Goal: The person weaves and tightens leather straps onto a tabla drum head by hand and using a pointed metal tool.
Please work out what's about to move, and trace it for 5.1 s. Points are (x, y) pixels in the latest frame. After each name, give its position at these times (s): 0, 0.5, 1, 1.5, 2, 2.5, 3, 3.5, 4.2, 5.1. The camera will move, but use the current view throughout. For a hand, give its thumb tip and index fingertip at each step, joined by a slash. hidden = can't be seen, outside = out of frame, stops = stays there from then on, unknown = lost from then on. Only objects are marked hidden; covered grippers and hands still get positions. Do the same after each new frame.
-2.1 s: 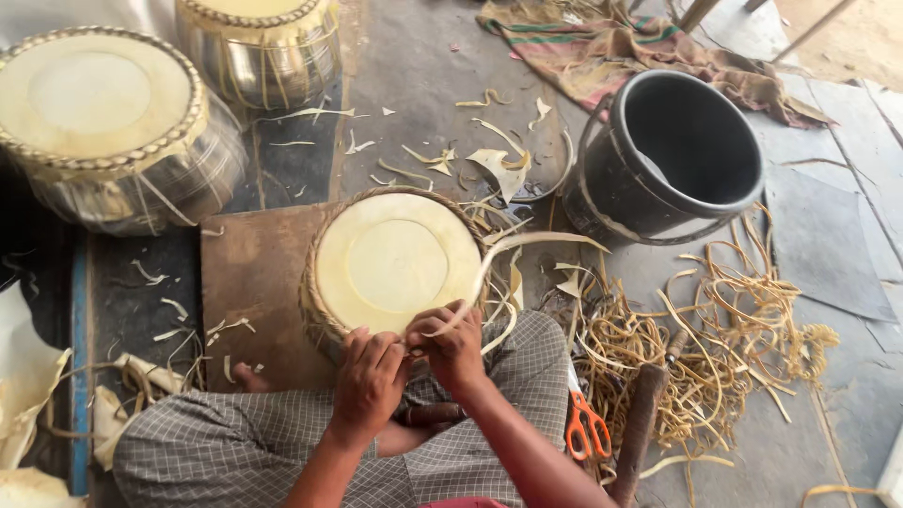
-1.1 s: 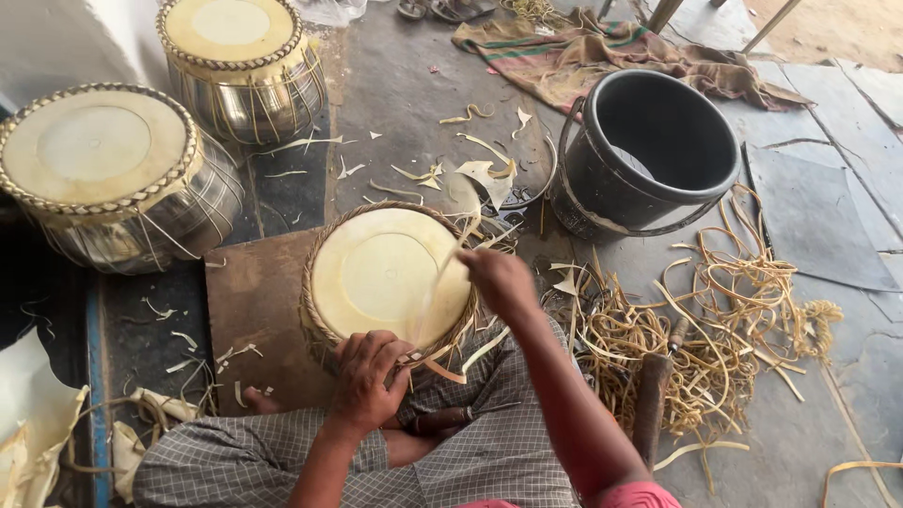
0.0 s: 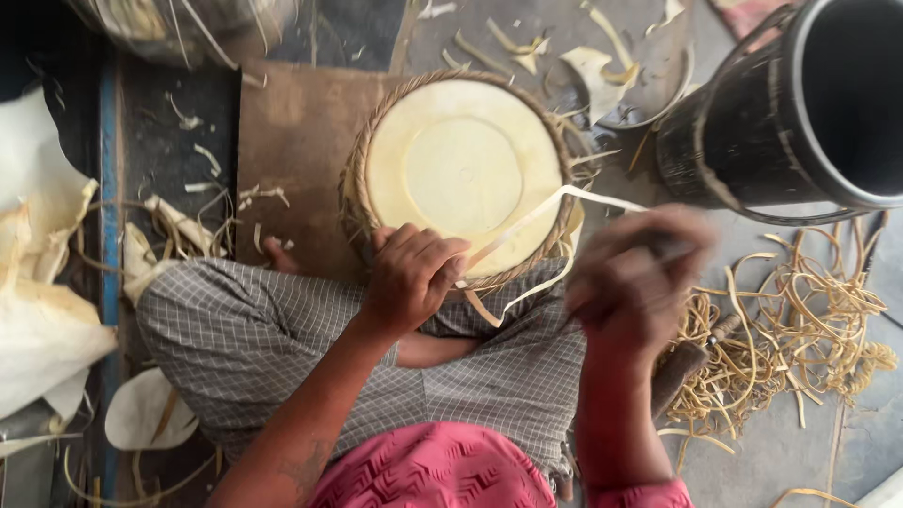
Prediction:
wooden-handled metal awl: (621, 275) (530, 185) (475, 166) (480, 239) (483, 220) (508, 225) (496, 226) stops
pale leather strap: (515, 301) (515, 301) (515, 301) (515, 301) (515, 301) (515, 301) (533, 303) (514, 372) (458, 347) (468, 366)
left hand: (463, 259)/(464, 248) (471, 256)/(459, 244) (442, 235)/(449, 210) (447, 235)/(451, 223) (471, 293)/(460, 251) (459, 283)/(459, 254) (453, 282)/(456, 252) (453, 325)/(444, 298) (392, 314)/(410, 313) (448, 336)/(452, 330)
right hand: (608, 263)/(637, 221) (560, 168)/(583, 140) (477, 112)/(462, 130) (464, 172)/(468, 199) (465, 145)/(445, 146) (519, 149)/(500, 142) (465, 310)/(473, 316) (464, 397)/(452, 382) (537, 349)/(536, 352) (482, 340)/(479, 324)

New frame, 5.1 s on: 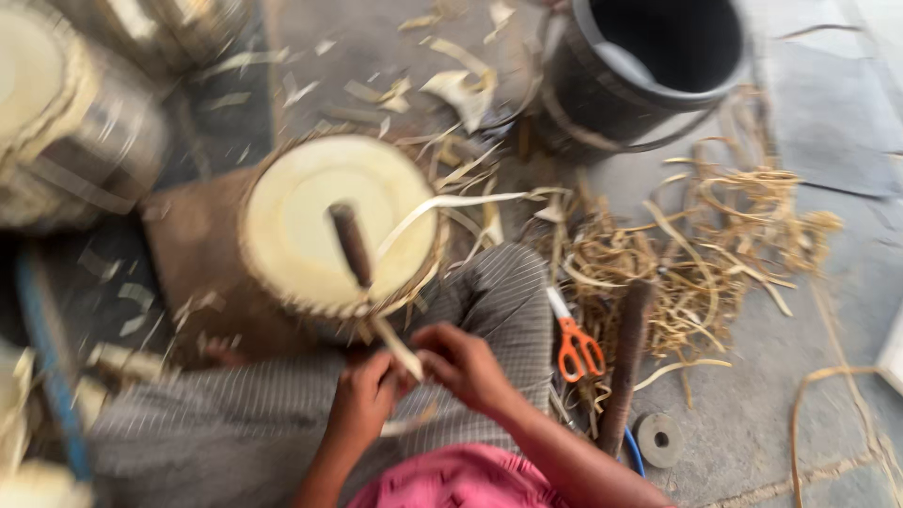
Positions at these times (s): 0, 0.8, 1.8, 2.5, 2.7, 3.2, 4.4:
wooden-handled metal awl: (353, 250) (353, 250) (353, 250) (343, 249) (335, 252) (461, 59) (401, 368)
pale leather strap: (437, 202) (437, 202) (437, 202) (437, 202) (437, 202) (437, 202) (464, 320)
pale leather strap: (419, 388) (356, 440) (407, 382) (418, 359) (423, 369) (388, 360) (371, 359)
left hand: (396, 369)/(399, 362) (374, 337)/(373, 338) (386, 335)/(374, 338) (386, 333)/(371, 313) (382, 331)/(384, 310) (406, 357)/(388, 317) (384, 322)/(357, 306)
right hand: (415, 359)/(412, 346) (367, 507)/(358, 490) (430, 375)/(417, 334) (329, 262)/(335, 212) (322, 267)/(336, 204) (442, 89)/(431, 72) (379, 320)/(381, 308)

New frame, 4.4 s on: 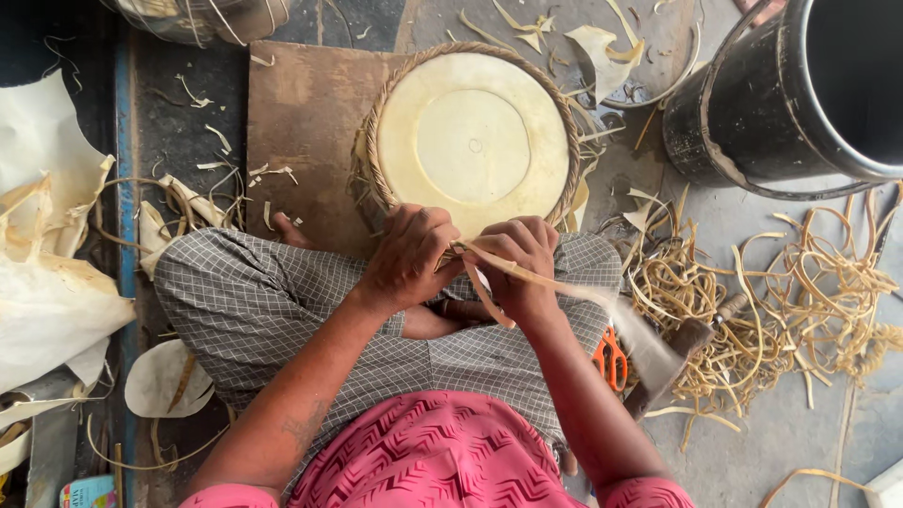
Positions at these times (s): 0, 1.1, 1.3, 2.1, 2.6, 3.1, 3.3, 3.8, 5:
wooden-handled metal awl: (463, 309) (463, 309) (463, 309) (463, 309) (463, 309) (469, 314) (470, 322) (559, 204) (456, 224)
pale leather strap: (578, 292) (497, 343) (457, 293) (463, 296) (480, 315) (529, 133) (531, 156) (564, 150) (564, 150)
pale leather strap: (487, 299) (623, 144) (532, 202) (552, 245) (559, 170) (529, 145) stops
left hand: (473, 258)/(458, 234) (472, 260)/(466, 241) (473, 251)/(468, 236) (475, 253)/(472, 234) (480, 263)/(474, 237) (478, 207)/(460, 209) (480, 207)/(466, 200) (475, 280)/(473, 258) (490, 275)/(488, 259)
right hand: (467, 254)/(475, 244) (586, 148)/(572, 158) (496, 237)/(495, 224) (479, 234)/(487, 226) (525, 177)/(531, 193) (470, 322)/(473, 302) (469, 330)/(471, 307) (642, 229)/(695, 201) (528, 340)/(518, 335)

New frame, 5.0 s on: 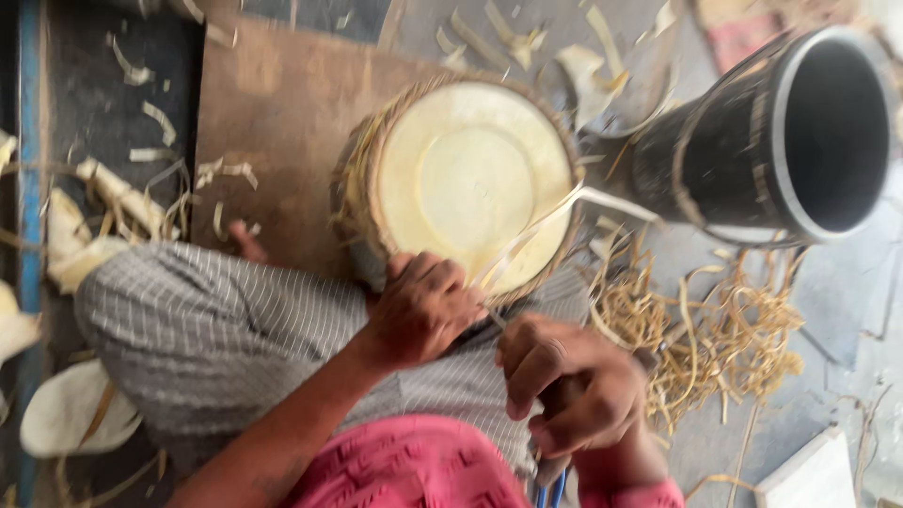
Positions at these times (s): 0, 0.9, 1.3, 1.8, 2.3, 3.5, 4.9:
wooden-handled metal awl: (543, 367) (603, 326) (577, 300) (559, 268) (564, 337) (497, 367) (445, 368)
pale leather strap: (578, 193) (578, 193) (578, 193) (578, 193) (578, 193) (578, 193) (509, 202)
left hand: (479, 318)/(478, 301) (477, 322)/(474, 310) (471, 319)/(473, 298) (475, 313)/(470, 297) (469, 319)/(471, 296) (466, 305)/(471, 291) (453, 266)/(460, 258)
right hand: (560, 444)/(549, 437) (576, 322)/(596, 285) (636, 306)/(648, 278) (607, 249)/(616, 230) (575, 359)/(548, 315) (496, 384)/(504, 337) (436, 385)/(453, 339)

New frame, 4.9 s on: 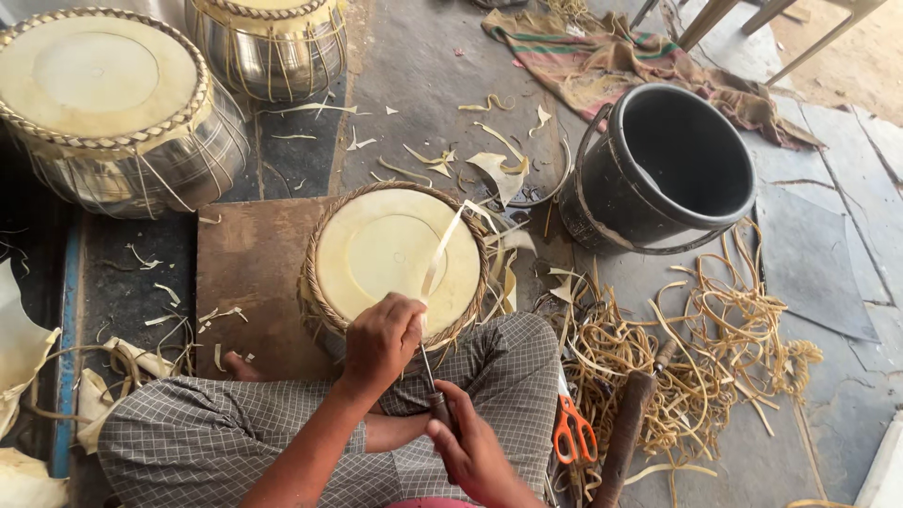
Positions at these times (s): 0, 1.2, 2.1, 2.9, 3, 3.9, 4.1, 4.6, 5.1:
wooden-handled metal awl: (439, 406) (458, 435) (451, 415) (442, 405) (442, 406) (453, 412) (511, 430) (484, 453) (468, 406)
pale leather strap: (440, 254) (410, 326) (435, 279) (436, 280) (435, 279) (433, 279) (437, 309) (433, 318) (497, 397)
left hand: (418, 316)/(420, 308) (423, 365)/(416, 371) (412, 327)/(400, 331) (414, 313)/(408, 316) (414, 313)/(408, 315) (424, 332)/(415, 328) (429, 345)/(422, 340) (419, 351)/(417, 346) (411, 344)/(409, 337)
right hand: (435, 424)/(441, 382) (455, 404)/(452, 395) (441, 416)/(445, 370) (433, 422)/(426, 385) (433, 422)/(425, 385) (454, 404)/(438, 379) (506, 448)/(501, 410) (473, 451)/(470, 433) (533, 412)/(527, 425)

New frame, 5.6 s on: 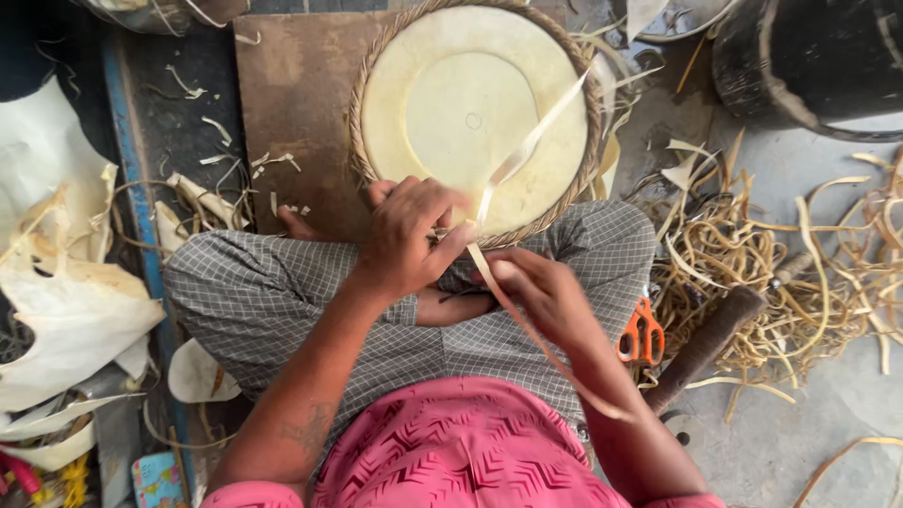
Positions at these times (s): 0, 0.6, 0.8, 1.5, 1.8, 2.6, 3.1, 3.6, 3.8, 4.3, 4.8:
wooden-handled metal awl: (501, 275) (501, 275) (501, 275) (518, 265) (552, 279) (545, 167) (520, 186) (579, 271) (565, 291) (508, 317) (494, 342)
pale leather strap: (536, 336) (538, 325) (533, 320) (539, 290) stops
pale leather strap: (550, 116) (550, 116) (550, 116) (550, 116) (550, 116) (550, 116) (550, 116) (550, 116) (550, 116) (550, 116) (598, 206)
left hand: (473, 228)/(465, 216) (469, 226)/(461, 217) (468, 253)/(468, 226) (431, 240)/(419, 204) (438, 250)/(434, 223) (468, 244)/(461, 228) (471, 247)/(463, 231) (468, 239)/(462, 226) (469, 243)/(462, 225) (470, 243)/(460, 226) (518, 230)/(524, 222)
right hand: (504, 266)/(489, 263) (505, 292)/(496, 306) (506, 296)/(494, 308) (526, 276)/(525, 251) (554, 300)/(551, 266) (625, 150)/(630, 120) (532, 217)/(501, 175) (576, 316)/(551, 255) (565, 316)/(557, 261) (518, 321)/(509, 282) (524, 332)/(529, 295)

